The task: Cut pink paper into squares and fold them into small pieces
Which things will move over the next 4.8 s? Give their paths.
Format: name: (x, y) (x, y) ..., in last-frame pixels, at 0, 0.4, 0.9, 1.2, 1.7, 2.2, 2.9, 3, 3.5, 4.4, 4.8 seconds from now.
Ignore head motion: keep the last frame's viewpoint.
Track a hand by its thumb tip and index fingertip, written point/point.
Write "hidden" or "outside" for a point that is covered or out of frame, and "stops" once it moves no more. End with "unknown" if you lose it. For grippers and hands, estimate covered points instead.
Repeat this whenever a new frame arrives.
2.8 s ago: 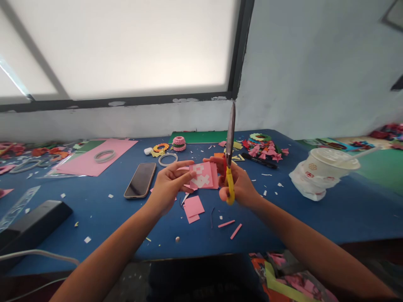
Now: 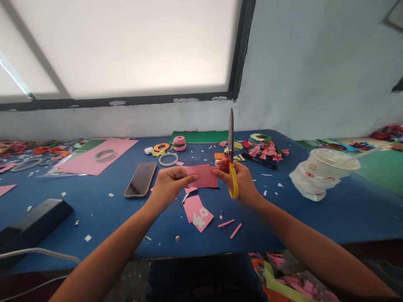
scissors with yellow and red handles: (231, 158) (236, 156) (231, 158) (229, 158) (227, 159) (224, 160) (221, 161) (221, 161) (222, 160) (215, 164) (215, 165)
left hand: (199, 176)/(191, 184) (198, 174)/(194, 177) (202, 179)/(202, 182) (201, 180)/(204, 183) (203, 182)/(203, 184) (203, 183)/(201, 189) (204, 185)/(204, 190) (203, 184)/(203, 189) (200, 179)/(202, 184) (207, 192)/(209, 171) (206, 192)/(211, 172)
right hand: (212, 173)/(216, 165) (217, 167)/(220, 162) (213, 172)/(217, 165) (212, 174)/(217, 165) (211, 176)/(216, 165) (210, 179)/(214, 166) (209, 180)/(212, 167) (209, 180)/(212, 167) (211, 180)/(214, 169) (206, 185)/(207, 176) (206, 184)/(207, 176)

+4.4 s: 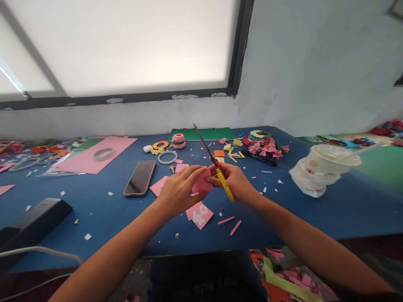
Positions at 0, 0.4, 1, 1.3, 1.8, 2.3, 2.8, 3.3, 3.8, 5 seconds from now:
scissors with yellow and red handles: (214, 162) (214, 162) (225, 152) (227, 152) (228, 152) (223, 155) (225, 155) (223, 156) (225, 155) (227, 154)
pink paper square with white flower pattern: (201, 216) (201, 216) (203, 215) (203, 209) (193, 218) stops
plain dark pink paper stack: (203, 181) (203, 181) (212, 167) (212, 167) (209, 169) (204, 174) stops
left hand: (206, 190)/(208, 169) (206, 190)/(210, 170) (199, 220)/(202, 203) (199, 202)/(198, 199) (202, 187)/(198, 170) (199, 175)/(196, 170) (200, 175)/(195, 174) (203, 189)/(199, 161) (202, 179)/(198, 161) (196, 174)/(197, 164)
right hand: (205, 182)/(207, 174) (205, 182)/(207, 173) (215, 167)/(219, 160) (214, 168)/(220, 158) (213, 169)/(218, 162) (210, 175)/(213, 166) stops

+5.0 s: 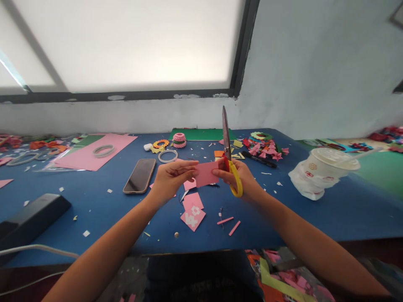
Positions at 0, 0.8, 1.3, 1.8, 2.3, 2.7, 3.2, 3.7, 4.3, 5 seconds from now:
scissors with yellow and red handles: (228, 154) (227, 156) (226, 154) (227, 154) (224, 158) stops
pink paper square with white flower pattern: (193, 217) (193, 217) (192, 220) (204, 181) (201, 178) stops
left hand: (198, 173)/(198, 163) (197, 172)/(195, 165) (191, 215)/(192, 209) (200, 179)/(193, 177) (198, 172)/(194, 168) (197, 172)/(195, 170) (199, 172)/(194, 171) (199, 173)/(193, 172) (198, 172)/(193, 172) (198, 169)/(194, 171)
right hand: (213, 174)/(216, 167) (211, 176)/(216, 166) (213, 171)/(219, 163) (212, 174)/(217, 165) (209, 180)/(214, 171) stops

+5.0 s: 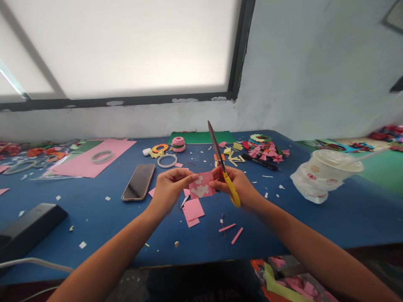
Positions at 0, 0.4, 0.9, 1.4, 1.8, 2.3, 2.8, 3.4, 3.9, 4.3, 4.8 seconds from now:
scissors with yellow and red handles: (221, 164) (222, 163) (221, 164) (221, 163) (220, 164) (211, 181) (206, 185) stops
pink paper square with white flower pattern: (201, 185) (202, 183) (203, 182) (203, 183) (201, 186) (173, 163) stops
plain dark pink paper stack: (213, 181) hidden hidden hidden hidden (185, 159) (181, 157) stops
left hand: (198, 176)/(194, 177) (202, 177)/(200, 183) (205, 183)/(205, 188) (206, 186)/(207, 187) (211, 192)/(210, 195) (184, 167)/(186, 172) stops
right hand: (209, 189)/(212, 178) (209, 181)/(213, 176) (209, 179)/(213, 176) (210, 181)/(214, 176) (208, 186)/(212, 179) (211, 186)/(210, 194) (200, 199)/(209, 197) (199, 197)/(210, 198) (200, 196)/(209, 198) (198, 195)/(209, 200) (198, 197)/(209, 203)

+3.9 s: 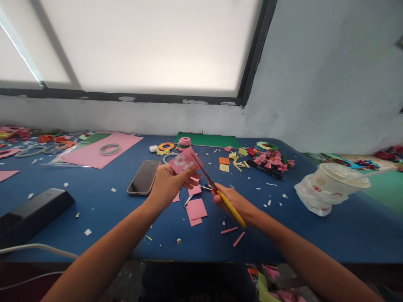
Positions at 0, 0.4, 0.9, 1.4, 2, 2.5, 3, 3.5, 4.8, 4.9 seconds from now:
scissors with yellow and red handles: (213, 185) (213, 185) (212, 186) (213, 186) (221, 175) (228, 175) (226, 177) (232, 171) (238, 173) (234, 176)
pink paper square with white flower pattern: (183, 163) (183, 163) (183, 163) (185, 166) (198, 176) (203, 184) (212, 206) hidden hidden hidden
plain dark pink paper stack: (192, 155) (192, 155) (193, 156) (195, 158) hidden hidden hidden (202, 197) (207, 180) (207, 177)
left hand: (198, 167)/(197, 172) (197, 166)/(197, 171) (197, 166)/(197, 171) (199, 169)/(198, 176) (211, 182)/(209, 189) (215, 190)/(213, 197) (215, 215)/(213, 216) (196, 193)/(210, 187) (204, 174)/(204, 168) (201, 174)/(201, 165)
right hand: (209, 195)/(215, 199) (207, 194)/(215, 200) (205, 195)/(215, 203) (205, 194)/(215, 202) (212, 187)/(212, 196) (214, 191)/(218, 201) (222, 200)/(230, 204) (230, 176)/(221, 198) (225, 187)/(223, 195) (219, 188)/(225, 194)

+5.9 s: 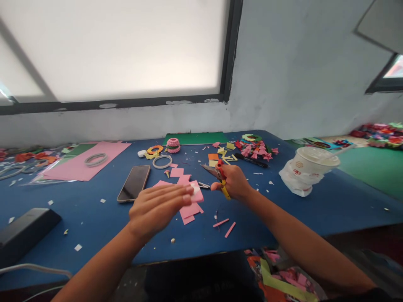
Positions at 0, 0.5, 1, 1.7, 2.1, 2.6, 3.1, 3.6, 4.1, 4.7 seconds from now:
plain dark pink paper stack: (183, 175) (181, 174) (172, 166) (173, 166) (173, 166) (173, 166) (168, 166) (167, 165) (178, 184) (183, 197)
stack of light pink paper squares: (190, 212) (190, 212) (187, 210) (187, 211) (192, 223) stops
pink paper rectangles: (184, 180) (184, 180) (184, 180) (184, 180) (184, 180) (184, 180) (180, 174) (222, 142) (249, 179) (268, 206)
thin pink paper offcut strip: (200, 209) (200, 209) hidden hidden (214, 199) (239, 185) (263, 172) stops
left hand: (185, 201)/(195, 197) (181, 166)/(180, 163) (171, 159)/(170, 155) (173, 159)/(172, 157) (172, 159)/(172, 157) (173, 160)/(172, 157) (168, 158)/(168, 155) (167, 158)/(168, 156) (185, 175)/(184, 177) (191, 191)/(191, 190)
right hand: (202, 182)/(220, 179) (224, 172)/(230, 171) (187, 224)/(181, 197) (193, 213)/(181, 204) (201, 192)/(193, 192) (204, 185)/(194, 173) (190, 169)/(188, 173) (222, 145)/(222, 145) (250, 177)/(253, 181) (264, 195)/(264, 200)

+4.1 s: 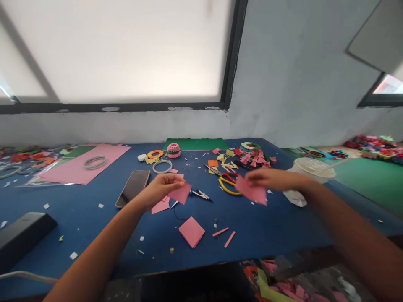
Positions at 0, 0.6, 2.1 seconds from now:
plain dark pink paper stack: (180, 192) (184, 205) (190, 200)
pink paper rectangles: (252, 190) (271, 219) (207, 185)
left hand: (187, 184)/(187, 185) (192, 199)/(192, 198) (195, 185)/(189, 197)
right hand: (252, 186)/(254, 191) (265, 206)/(265, 211) (205, 180)/(207, 184)

